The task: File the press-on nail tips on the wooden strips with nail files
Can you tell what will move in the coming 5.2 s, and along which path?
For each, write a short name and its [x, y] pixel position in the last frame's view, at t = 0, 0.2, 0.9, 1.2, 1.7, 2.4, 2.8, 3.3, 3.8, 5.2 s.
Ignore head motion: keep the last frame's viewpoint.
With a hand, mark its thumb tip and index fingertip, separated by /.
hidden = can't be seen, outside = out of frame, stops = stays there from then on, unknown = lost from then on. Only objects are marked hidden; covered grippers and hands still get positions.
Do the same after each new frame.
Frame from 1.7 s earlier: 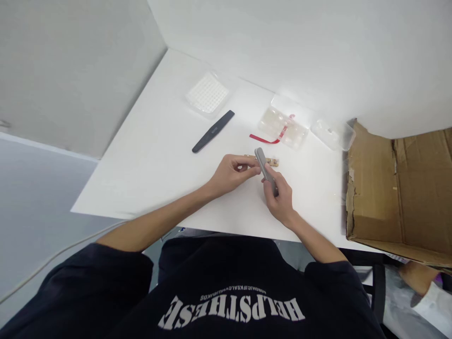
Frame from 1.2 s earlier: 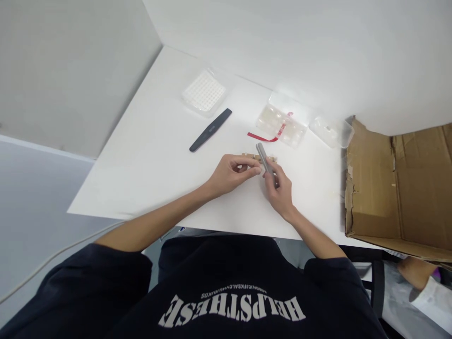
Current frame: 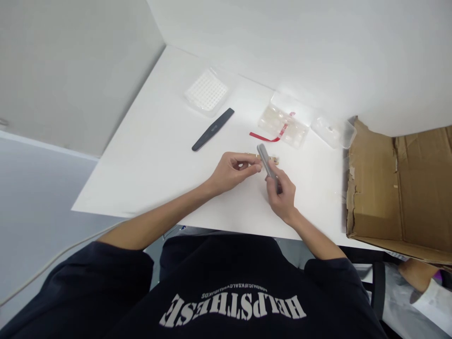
small translucent press-on nail tip: [261, 167] [261, 167] [261, 167] [262, 167] [260, 167] [260, 164] [261, 166] [257, 162] stops
left hand: [264, 167]/[262, 171] [264, 168]/[263, 170] [264, 168]/[262, 171] [264, 169]/[261, 171] [264, 167]/[260, 171] [263, 165]/[259, 168] [262, 168]/[260, 172] [262, 165]/[258, 169] [256, 158]/[255, 162] [260, 159]/[256, 167]

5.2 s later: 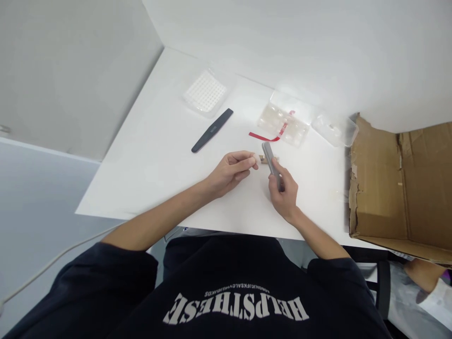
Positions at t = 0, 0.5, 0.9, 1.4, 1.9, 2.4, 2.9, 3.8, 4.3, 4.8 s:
grey nail buffer file: [273, 166] [271, 171] [267, 170] [265, 172] [264, 174] [266, 173] [277, 162] [272, 173] stops
small translucent press-on nail tip: [258, 160] [257, 160] [257, 160] [256, 161] [256, 162] [255, 163] [258, 166] [257, 172] [257, 174] [257, 178]
left hand: [259, 159]/[255, 168] [258, 160]/[254, 169] [259, 161]/[256, 169] [259, 160]/[256, 167] [259, 160]/[255, 167] [260, 161]/[256, 168] [261, 166]/[256, 175] [258, 173]/[252, 180] [259, 176]/[252, 185] [258, 180]/[251, 189]
right hand: [273, 179]/[271, 160] [272, 182]/[273, 165] [271, 181]/[270, 165] [271, 180]/[269, 164] [270, 181]/[268, 166] [271, 180]/[269, 165] [276, 176]/[275, 157] [271, 186]/[274, 173] [272, 186]/[274, 175] [272, 188]/[273, 178]

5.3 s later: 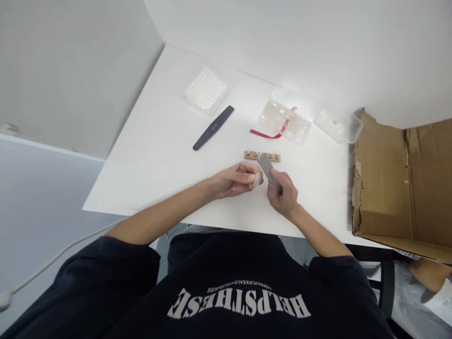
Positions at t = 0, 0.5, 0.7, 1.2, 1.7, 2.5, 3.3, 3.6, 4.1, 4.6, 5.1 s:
grey nail buffer file: [270, 173] [269, 174] [262, 184] [263, 184] [266, 181] [274, 169] [273, 170] [267, 173] [267, 170] [265, 172] [263, 177]
left hand: [258, 180]/[251, 188] [257, 179]/[251, 187] [256, 180]/[252, 187] [255, 179]/[252, 186] [253, 177]/[249, 184] [257, 180]/[252, 187] [260, 177]/[257, 180] [261, 176]/[258, 179] [262, 172]/[258, 175] [261, 171]/[258, 173] [255, 171]/[251, 179]
right hand: [269, 188]/[273, 177] [270, 187]/[272, 177] [269, 189]/[268, 182] [268, 188]/[269, 180] [267, 189]/[271, 178] [272, 186]/[277, 171] [274, 182]/[277, 165] [274, 182]/[271, 164] [273, 179]/[271, 159] [272, 180]/[269, 162] [271, 184]/[270, 166]

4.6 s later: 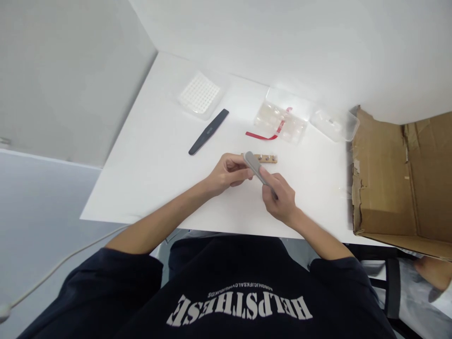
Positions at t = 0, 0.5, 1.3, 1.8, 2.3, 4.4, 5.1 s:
grey nail buffer file: [261, 174] [258, 179] [267, 168] [267, 171] [265, 181] [256, 189] [254, 196]
small translucent press-on nail tip: hidden hidden [250, 173] [249, 175] [246, 183] hidden hidden
left hand: [256, 173]/[254, 175] [250, 174]/[246, 182] [251, 174]/[246, 183] [250, 176]/[245, 184] [247, 185]/[241, 192] [246, 189]/[243, 191] [245, 189]/[243, 194]
right hand: [269, 182]/[263, 163] [267, 185]/[264, 168] [268, 185]/[268, 166] [269, 186]/[270, 170] [265, 193]/[258, 183] [261, 202]/[262, 193] [262, 203]/[263, 194]

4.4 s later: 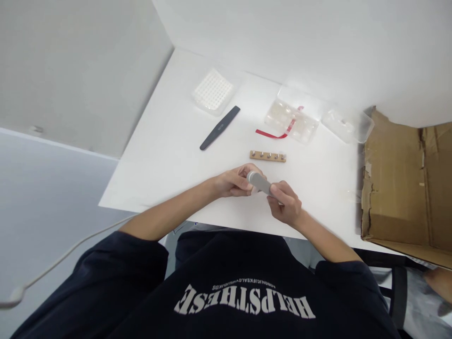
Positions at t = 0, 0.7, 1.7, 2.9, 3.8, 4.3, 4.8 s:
grey nail buffer file: [266, 186] [263, 193] [269, 172] [270, 167] [267, 172] [276, 161] [275, 160]
small translucent press-on nail tip: hidden hidden [259, 165] [262, 160] [254, 158] [259, 154] [258, 153]
left hand: [256, 186]/[252, 188] [255, 186]/[252, 191] [263, 164]/[258, 169] [267, 159]/[263, 165] [265, 157]/[260, 162] [261, 152]/[257, 161] [261, 151]/[256, 159]
right hand: [269, 200]/[273, 191] [270, 201]/[274, 192] [272, 185]/[272, 171] [271, 179]/[272, 165] [269, 182]/[271, 169] [274, 175]/[276, 159] [274, 175]/[274, 159]

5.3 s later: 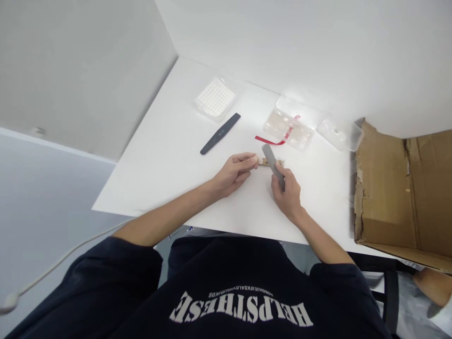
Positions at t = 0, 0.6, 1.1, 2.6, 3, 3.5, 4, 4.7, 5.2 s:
grey nail buffer file: [274, 167] [279, 171] [280, 168] [281, 168] [273, 174] [276, 172] [274, 175] [269, 173] [267, 177]
small translucent press-on nail tip: [260, 161] [260, 169] [262, 170] [266, 173] [262, 175] [263, 173] [259, 160] [249, 149] [253, 157]
left hand: [262, 160]/[257, 167] [262, 170]/[255, 177] [264, 171]/[258, 179] [267, 175]/[264, 177] [263, 176]/[258, 183] [264, 174]/[258, 182] [260, 162]/[256, 168] [252, 150]/[248, 158] [258, 157]/[255, 163]
right hand: [274, 181]/[275, 166] [276, 186]/[281, 172] [278, 183]/[283, 167] [280, 181]/[279, 167] [277, 185]/[276, 172] [279, 185]/[278, 169] [277, 186]/[276, 174] [275, 183]/[269, 171] [272, 184]/[267, 173]

